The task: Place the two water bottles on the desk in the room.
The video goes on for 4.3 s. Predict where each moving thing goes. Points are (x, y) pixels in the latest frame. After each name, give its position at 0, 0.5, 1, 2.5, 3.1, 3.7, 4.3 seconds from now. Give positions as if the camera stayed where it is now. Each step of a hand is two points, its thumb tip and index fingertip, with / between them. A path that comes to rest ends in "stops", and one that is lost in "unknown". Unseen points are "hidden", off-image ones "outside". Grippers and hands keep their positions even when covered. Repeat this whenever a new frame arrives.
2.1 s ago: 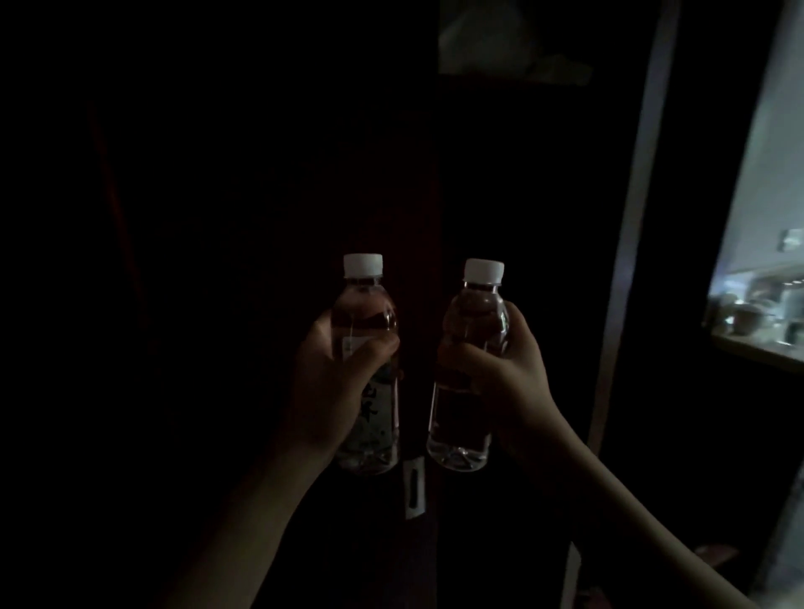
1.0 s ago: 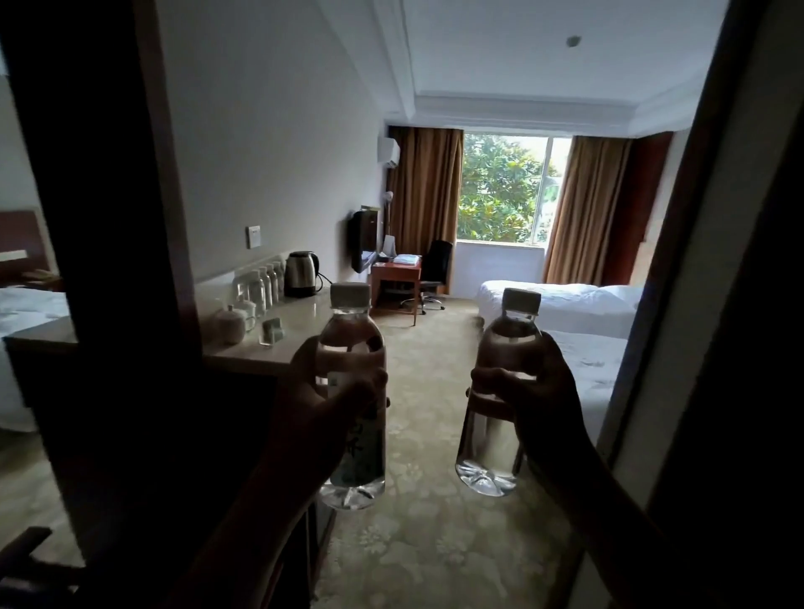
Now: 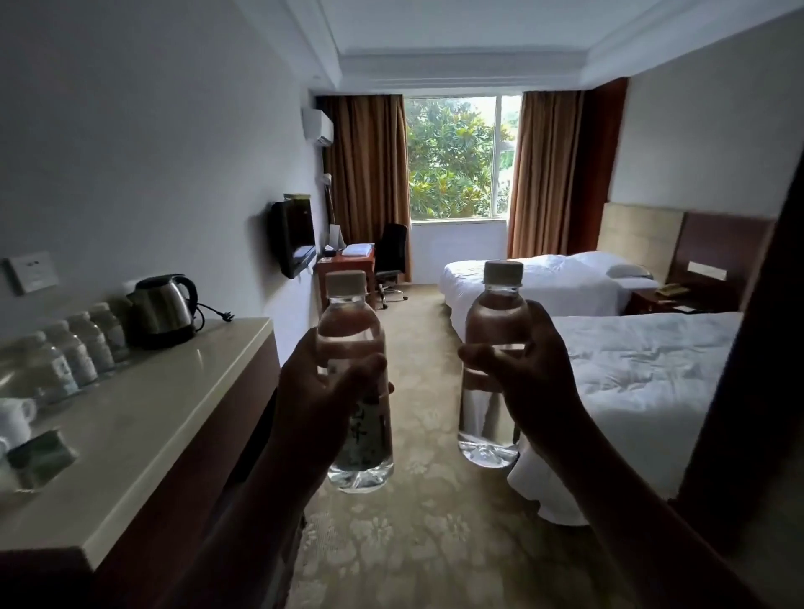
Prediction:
clear water bottle with white cap: (354, 384) (335, 294) (364, 256) (396, 221) (396, 214) (388, 208) (387, 204)
clear water bottle with white cap: (495, 368) (417, 290) (420, 257) (420, 223) (413, 214) (401, 208) (399, 205)
left hand: (385, 362)/(370, 331) (346, 281)/(342, 270) (372, 246)/(371, 241) (400, 217)/(399, 215) (399, 212)/(396, 210) (390, 206)/(389, 204) (389, 202)/(387, 201)
right hand: (454, 350)/(485, 308) (398, 281)/(413, 264) (408, 251)/(419, 241) (415, 222)/(419, 217) (408, 212)/(410, 209) (397, 206)/(399, 206) (396, 205)/(397, 201)

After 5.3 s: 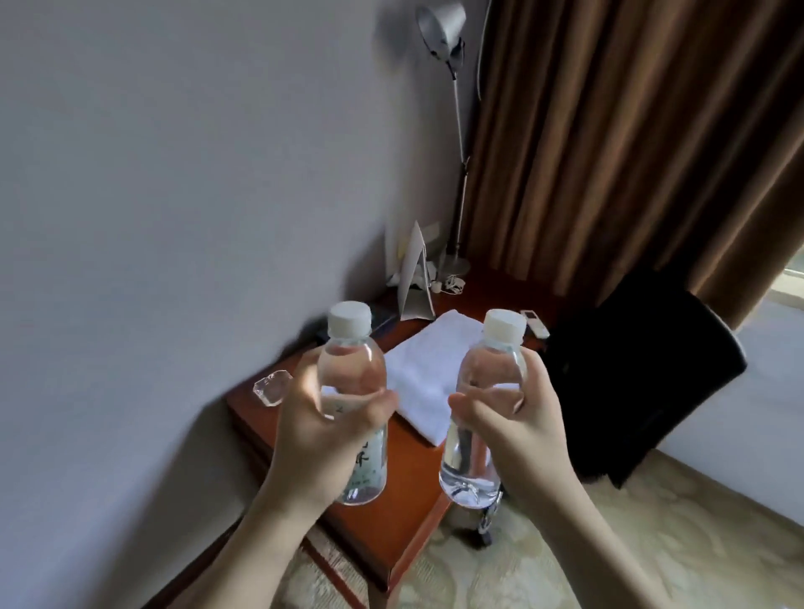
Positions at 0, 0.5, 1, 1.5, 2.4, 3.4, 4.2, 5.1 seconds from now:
clear water bottle with white cap: (354, 404) (366, 362) (311, 392) (313, 423) (285, 406) (284, 405) (291, 363) hidden
clear water bottle with white cap: (485, 412) (421, 338) (344, 369) (346, 396) (315, 393) (308, 385) (306, 358) hidden
left hand: (395, 402)/(366, 361) (395, 351)/(371, 329) (334, 383)/(301, 375) (333, 420)/(307, 412) (303, 415)/(275, 409) (300, 415)/(277, 413) (270, 363)/(243, 359) unknown
right hand: (454, 405)/(474, 367) (400, 344)/(406, 312) (334, 384)/(335, 353) (334, 410)/(341, 381) (309, 412)/(316, 393) (304, 403)/(314, 389) (288, 353)/(287, 320) unknown

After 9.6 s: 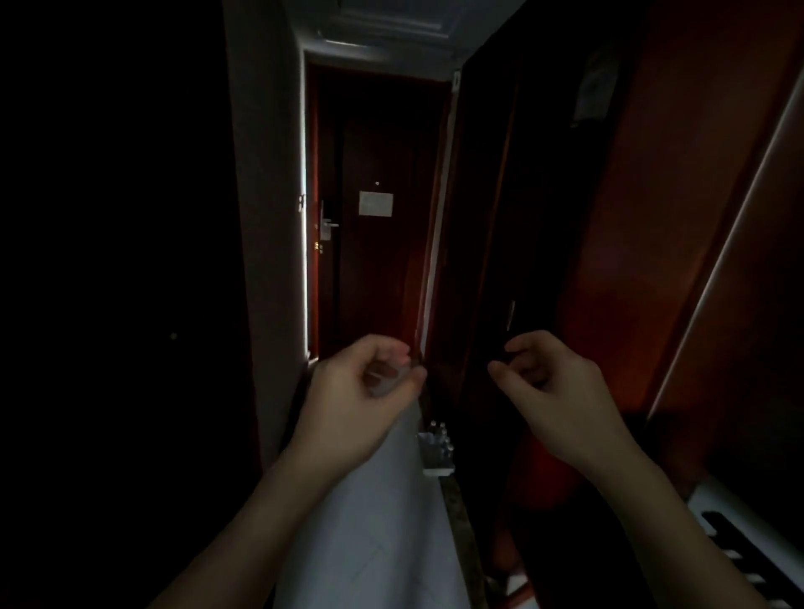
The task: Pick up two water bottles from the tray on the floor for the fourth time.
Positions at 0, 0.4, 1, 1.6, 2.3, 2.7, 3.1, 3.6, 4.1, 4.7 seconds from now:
clear water bottle with white cap: hidden hidden (430, 434) (430, 434) (430, 434) (430, 434) (430, 434) (430, 434) (430, 426) (449, 333)
clear water bottle with white cap: hidden hidden (448, 454) (448, 454) (448, 454) (448, 454) (448, 454) (448, 454) (449, 448) (461, 344)
left hand: (421, 372)/(413, 355) (418, 309)/(416, 304) (395, 253)/(394, 248) (405, 253)/(406, 250) (436, 289)/(437, 284) unknown
right hand: (493, 362)/(502, 349) (448, 314)/(455, 309) (408, 250)/(411, 248) (412, 257)/(415, 254) (451, 295)/(453, 295) unknown

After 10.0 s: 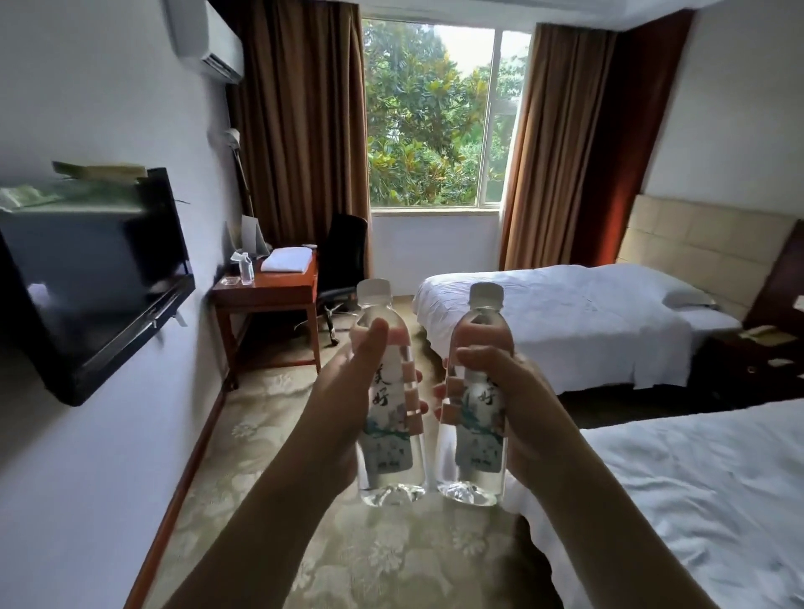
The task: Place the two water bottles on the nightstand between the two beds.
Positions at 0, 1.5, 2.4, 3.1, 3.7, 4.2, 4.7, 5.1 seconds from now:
clear water bottle with white cap: (386, 396) (520, 216) (624, 224) (698, 222) (772, 218) outside outside outside
clear water bottle with white cap: (477, 397) (552, 224) (651, 235) (727, 230) (796, 226) outside outside outside
left hand: (387, 325)/(410, 344) (527, 196)/(535, 213) (635, 216)/(639, 220) (708, 214)/(714, 217) (785, 206)/(791, 215) outside outside outside
right hand: (451, 362)/(444, 342) (549, 213)/(553, 213) (651, 225)/(660, 227) (728, 221)/(735, 224) (796, 217)/outside outside outside outside

